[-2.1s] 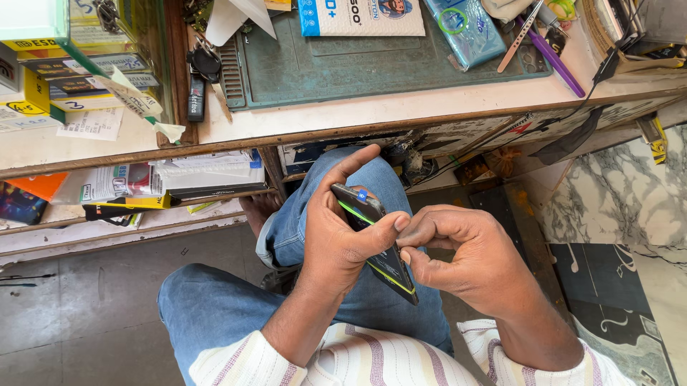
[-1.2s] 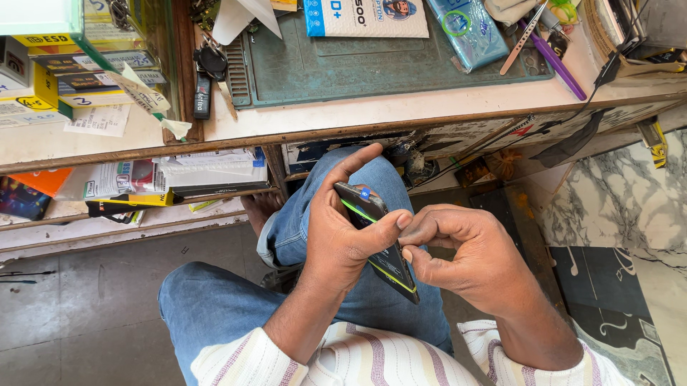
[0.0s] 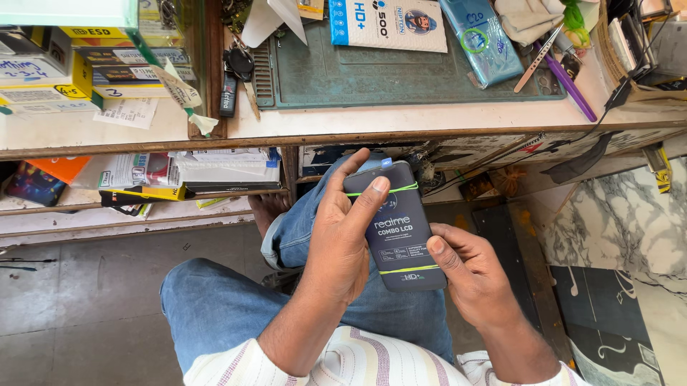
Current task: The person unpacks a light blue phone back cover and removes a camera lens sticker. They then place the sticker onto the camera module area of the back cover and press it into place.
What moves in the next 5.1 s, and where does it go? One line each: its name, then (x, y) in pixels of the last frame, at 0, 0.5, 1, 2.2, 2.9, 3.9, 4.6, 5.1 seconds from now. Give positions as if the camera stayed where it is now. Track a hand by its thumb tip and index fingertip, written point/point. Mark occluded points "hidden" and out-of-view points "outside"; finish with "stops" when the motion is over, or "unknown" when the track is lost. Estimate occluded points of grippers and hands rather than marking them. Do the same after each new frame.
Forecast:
black phone with green rubber bands: (395, 226) (395, 236) (413, 225) (385, 10) outside (392, 20) stops
light blue phone back cover: (480, 40) (480, 40) (480, 40) (480, 40) (480, 40) (480, 40) (489, 22) outside
clear plastic sleeve: (480, 40) (480, 40) (480, 40) (480, 40) (480, 40) (480, 40) (489, 22) outside
left hand: (378, 182)/(367, 155) (382, 190)/(370, 149) (367, 191)/(347, 137) (292, 236)/(311, 227) (285, 243)/(305, 234) (292, 226)/(314, 218) stops
right hand: (436, 242)/(411, 234) (443, 240)/(400, 227) (466, 251)/(403, 199) (400, 60)/(391, 1) outside (455, 66)/(485, 23) (463, 61)/(508, 16) (514, 32)/(513, 13)

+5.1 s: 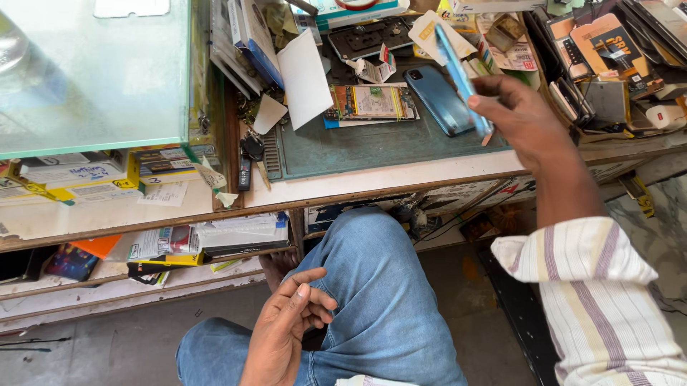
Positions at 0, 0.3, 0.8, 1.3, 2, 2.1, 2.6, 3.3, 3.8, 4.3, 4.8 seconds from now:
light blue phone back cover: (463, 81) (406, 182) (341, 254) (335, 263) (333, 265) (334, 264) (330, 267) (334, 256) (361, 265) (375, 272) (392, 277)
clear plastic sleeve: (463, 81) (406, 182) (341, 254) (335, 263) (333, 265) (336, 266) (333, 270) (339, 258) (364, 267) (376, 272) (350, 270)
black camera lens sticker: hidden hidden (294, 232) (295, 242) (295, 244) (298, 243) (294, 246) (289, 253) (314, 268) (333, 280) (352, 291)
left hand: (303, 283)/(324, 273) (330, 261)/(336, 239) (330, 258)/(332, 255) (356, 266)/(353, 264) (351, 261)/(349, 258) (353, 260)/(350, 258) (347, 262)/(345, 258) (344, 263)/(349, 258) (288, 265)/(302, 242) (309, 259)/(319, 258) (283, 256)/(290, 252)
right hand: (472, 100)/(471, 84) (467, 194)/(408, 193) (387, 269)/(374, 252) (388, 287)/(394, 280) (396, 327)/(402, 303) (385, 334)/(391, 290) (382, 334)/(386, 325) (409, 296)/(408, 279) (427, 287)/(422, 284) (441, 282)/(432, 282) (453, 278)/(445, 270)

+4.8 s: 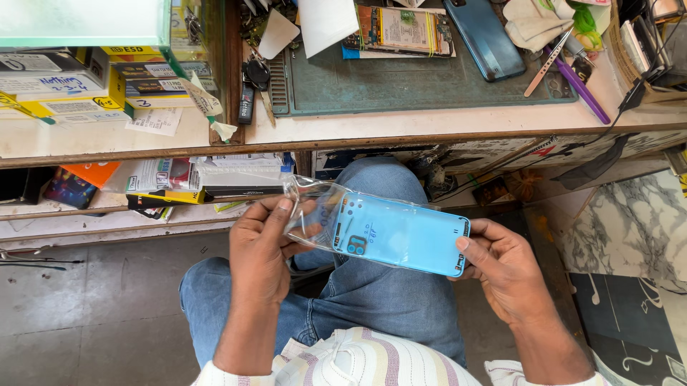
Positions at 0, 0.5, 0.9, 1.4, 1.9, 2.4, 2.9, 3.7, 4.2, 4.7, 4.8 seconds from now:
light blue phone back cover: (400, 234) (420, 234) (422, 225) (423, 217) (417, 216) (419, 221) (386, 229) (377, 264) (390, 251) (382, 248) (382, 248)
clear plastic sleeve: (356, 223) (281, 217) (237, 217) (256, 198) (319, 109) outside (287, 16) stops
black camera lens sticker: (356, 244) (374, 243) (376, 230) (377, 218) (372, 220) (373, 224) (339, 235) (345, 253) (343, 251) (334, 249) (333, 250)
left hand: (286, 202)/(294, 199) (204, 210)/(214, 206) (150, 225)/(160, 220) (174, 224)/(172, 214) (301, 171)/(289, 166) outside (299, 218)/(321, 196) (321, 238)/(345, 221) (319, 236)/(340, 218) (309, 233)/(333, 215) (308, 233)/(332, 215)
right hand: (465, 241)/(457, 232) (481, 241)/(476, 231) (483, 234)/(476, 225) (481, 229)/(475, 218) (477, 228)/(469, 217) (478, 231)/(469, 221) (449, 236)/(440, 225) (347, 241)/(340, 223) (389, 203)/(394, 196) (390, 104)/(399, 103) (391, 106)/(399, 104)

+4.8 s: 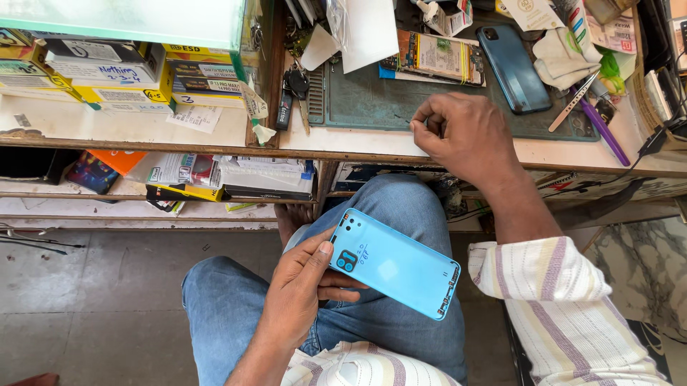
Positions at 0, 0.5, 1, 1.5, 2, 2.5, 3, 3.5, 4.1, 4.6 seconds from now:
light blue phone back cover: (395, 264) (398, 262) (394, 281) (394, 282) (374, 305) (380, 303) (390, 297) (400, 288) (415, 301) (416, 300)
black camera lens sticker: (346, 261) (350, 260) (363, 270) (408, 268) (367, 289) (403, 275) (417, 258) (422, 259) (419, 275) (408, 287)
left hand: (324, 242)/(348, 227) (328, 242)/(350, 227) (339, 251)/(360, 232) (334, 245)/(352, 235) (320, 257)/(353, 226) (369, 282)/(368, 231) (385, 293)/(370, 222) (393, 281)/(374, 224) (405, 291)/(396, 231) (395, 294)/(402, 274)
right hand: (417, 126)/(424, 125) (404, 215)/(400, 201) (373, 279)/(367, 259) (418, 282)/(421, 273) (376, 297)/(381, 288) (408, 282)/(418, 272) (429, 268)/(429, 247) (430, 269)/(430, 253) (423, 284)/(429, 276) (418, 292)/(419, 286)

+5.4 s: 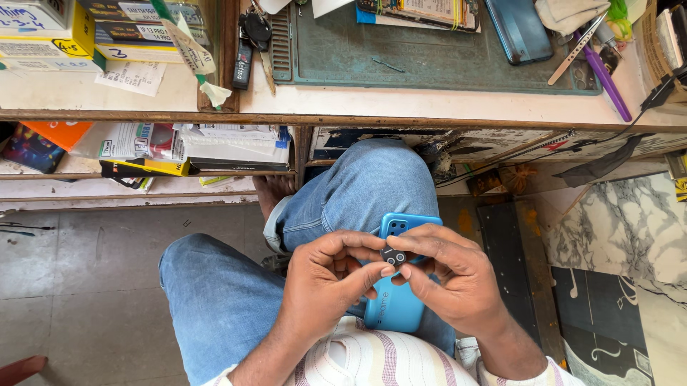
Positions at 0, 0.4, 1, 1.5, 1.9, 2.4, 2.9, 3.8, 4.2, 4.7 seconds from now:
black camera lens sticker: (394, 257) (392, 258) (392, 256) (395, 257) (386, 260) (393, 257) (392, 254) (399, 265) (395, 268) (394, 276)
left hand: (387, 266)/(384, 245) (378, 254)/(386, 260) (375, 253)/(382, 257) (380, 268)/(386, 260) (385, 266)/(379, 258) (378, 262)/(378, 265) (379, 262)/(378, 268) (385, 275)/(386, 269) (381, 268)/(383, 271) (381, 271)/(380, 273)
right hand: (407, 272)/(396, 244) (405, 267)/(400, 234) (404, 274)/(400, 243) (411, 268)/(408, 252) (409, 273)/(391, 259) (413, 263)/(400, 246) (409, 268)/(401, 245) (417, 271)/(408, 257) (411, 278)/(404, 258) (409, 279)/(403, 277)

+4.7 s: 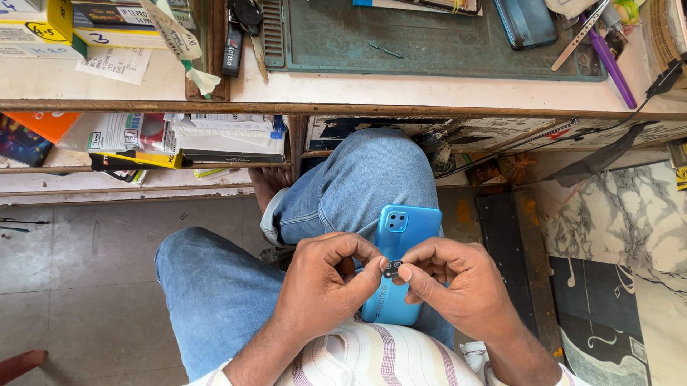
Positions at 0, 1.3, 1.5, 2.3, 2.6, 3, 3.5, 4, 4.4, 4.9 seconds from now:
black camera lens sticker: (393, 269) (383, 256) (382, 257) (393, 253) stops
right hand: (408, 271)/(402, 269) (396, 262)/(392, 259) (395, 262)/(393, 261) (409, 255)/(403, 254) (411, 256)/(404, 256) (411, 257)/(404, 256) (411, 263)/(406, 258) (411, 259)/(407, 254) stops

